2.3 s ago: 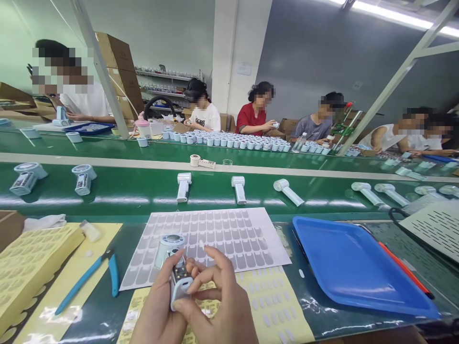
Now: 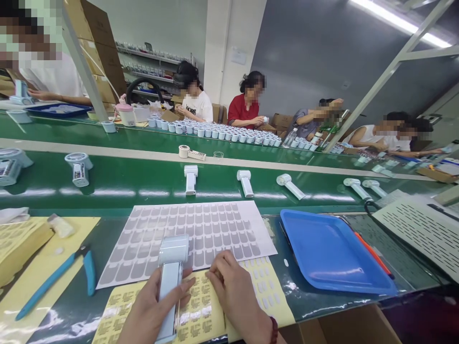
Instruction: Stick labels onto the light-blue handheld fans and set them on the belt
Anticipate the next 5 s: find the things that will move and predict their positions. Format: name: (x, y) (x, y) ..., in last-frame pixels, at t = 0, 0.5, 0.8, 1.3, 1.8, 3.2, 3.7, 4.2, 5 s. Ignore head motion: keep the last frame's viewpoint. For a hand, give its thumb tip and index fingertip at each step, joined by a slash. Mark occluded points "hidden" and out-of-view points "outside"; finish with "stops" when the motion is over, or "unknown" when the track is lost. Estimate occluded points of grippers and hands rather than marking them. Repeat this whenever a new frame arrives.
light-blue handheld fan: (171, 282) (174, 276) (175, 268) (179, 261) (165, 217) (154, 176) stops
light-blue handheld fan: (79, 168) (79, 168) (79, 168) (79, 168) (79, 168) (113, 169) (162, 248) (164, 254) (168, 268)
grey sticker label: hidden hidden hidden hidden hidden hidden (187, 285) (164, 294) (169, 289)
left hand: (193, 276)/(183, 266) (178, 255)/(183, 257) (170, 247)/(183, 248) (180, 251)/(188, 243) (172, 229)/(168, 212) (123, 186)/(122, 178) (173, 249)/(172, 240) unknown
right hand: (211, 272)/(210, 282) (190, 299)/(196, 302) (180, 300)/(185, 305) (182, 294)/(187, 297) (248, 240)/(245, 226) (249, 225)/(247, 214) (196, 275)/(206, 243) (170, 293)/(180, 259) (161, 304)/(195, 238)

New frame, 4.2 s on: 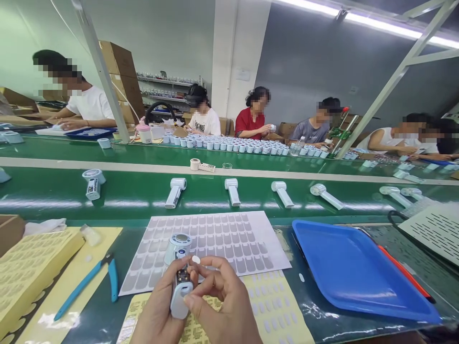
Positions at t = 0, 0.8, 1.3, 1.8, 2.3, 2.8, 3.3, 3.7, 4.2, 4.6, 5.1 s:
light-blue handheld fan: (183, 263) (187, 273) (189, 288) (189, 288) (190, 288) (189, 286) (194, 279) (193, 273) (196, 260) (180, 222) (179, 186)
right hand: (186, 302)/(195, 269) (178, 313)/(208, 247) (223, 297)/(223, 296) (225, 304)/(227, 310) (225, 303)/(227, 312) (221, 303)/(224, 313) (202, 317)/(206, 319) (195, 311)/(200, 315) (198, 301)/(201, 308) (257, 250)/(252, 236) (266, 251)/(261, 240)

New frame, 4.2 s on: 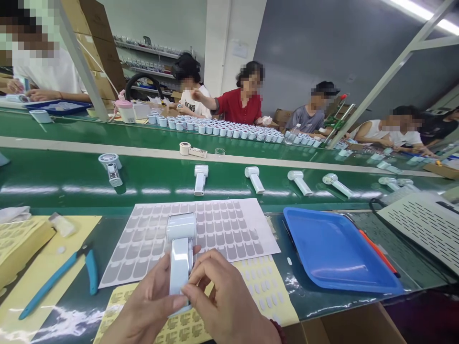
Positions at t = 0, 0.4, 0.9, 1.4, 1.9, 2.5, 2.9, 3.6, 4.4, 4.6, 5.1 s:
light-blue handheld fan: (180, 258) (165, 211) (163, 171) stops
light-blue handheld fan: (112, 168) (112, 168) (112, 168) (119, 143) (134, 216) (160, 271) (155, 279) (158, 275) (165, 279) (169, 287) (169, 285)
grey sticker label: hidden hidden hidden hidden hidden (174, 308) (164, 300) (163, 298) hidden hidden hidden
left hand: (190, 284)/(189, 246) (172, 219)/(169, 207) (153, 174)/(149, 169) (128, 172)/(123, 173) (144, 228)/(150, 222) (172, 249)/(173, 246) (169, 249)/(171, 249) (170, 251)/(173, 252) (180, 271)/(179, 265) (187, 279)/(184, 272) (187, 279)/(186, 268)
right hand: (186, 292)/(189, 298) (248, 237)/(243, 223) (256, 237)/(251, 226) (257, 237)/(250, 225) (256, 236)/(255, 223) (181, 306)/(192, 263) (171, 304)/(183, 261) (168, 306)/(181, 259) (218, 275)/(218, 280) (215, 293)/(213, 299) (215, 292)/(215, 296)

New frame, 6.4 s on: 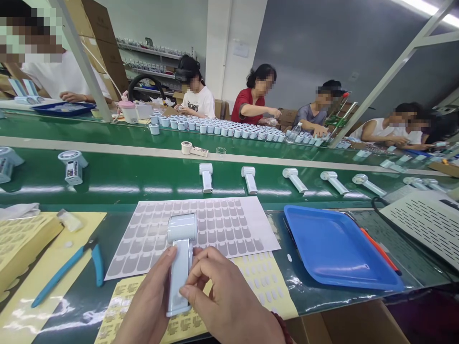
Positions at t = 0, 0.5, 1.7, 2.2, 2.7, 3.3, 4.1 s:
light-blue handheld fan: (180, 263) (181, 245) (156, 174) stops
light-blue handheld fan: (73, 166) (73, 166) hidden (103, 179) (135, 220) (171, 266) (177, 271)
left hand: (178, 247)/(184, 245) (192, 268)/(188, 237) unknown
right hand: (183, 295)/(187, 298) (208, 256)/(207, 260) unknown

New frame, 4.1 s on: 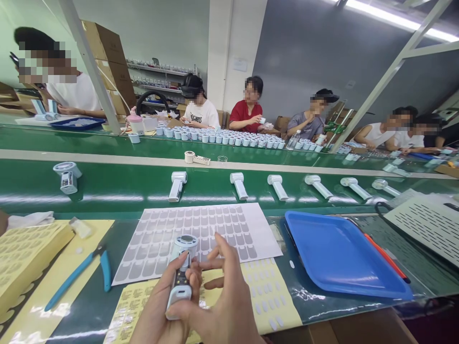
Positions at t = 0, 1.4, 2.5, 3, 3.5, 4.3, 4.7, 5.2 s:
light-blue handheld fan: (181, 274) (187, 268) (163, 195) (157, 181) stops
light-blue handheld fan: (67, 177) (67, 177) (67, 177) (67, 177) (97, 196) (173, 245) (166, 264) (165, 264)
grey sticker label: hidden hidden hidden hidden hidden (182, 287) (172, 290) (170, 292)
left hand: (188, 261)/(188, 255) (185, 254)/(194, 252) (168, 210)/(168, 200) (131, 180)/(125, 176) unknown
right hand: (176, 310)/(209, 240) (192, 301)/(197, 306) (243, 217)/(241, 205) (242, 210)/(238, 205) (242, 211)/(242, 202) (190, 285)/(203, 244) (180, 294)/(190, 253) (179, 293)/(185, 255)

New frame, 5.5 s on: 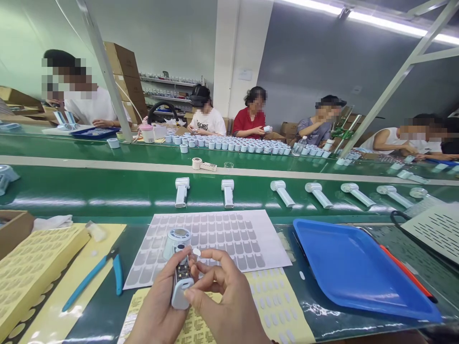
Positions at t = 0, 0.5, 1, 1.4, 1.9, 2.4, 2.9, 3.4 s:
light-blue handheld fan: (180, 267) (185, 275) (185, 283) (186, 289) (186, 288) (188, 286) (193, 278) (193, 272)
grey sticker label: (181, 295) (181, 307) hidden hidden hidden hidden hidden hidden
left hand: (190, 252)/(186, 254) (190, 264)/(193, 258) unknown
right hand: (189, 299)/(194, 261) (175, 312)/(209, 240) (195, 320)/(214, 253) (227, 333)/(231, 331) (228, 335)/(233, 337) (225, 332)/(232, 337) (196, 318)/(205, 317) (193, 307)/(203, 308)

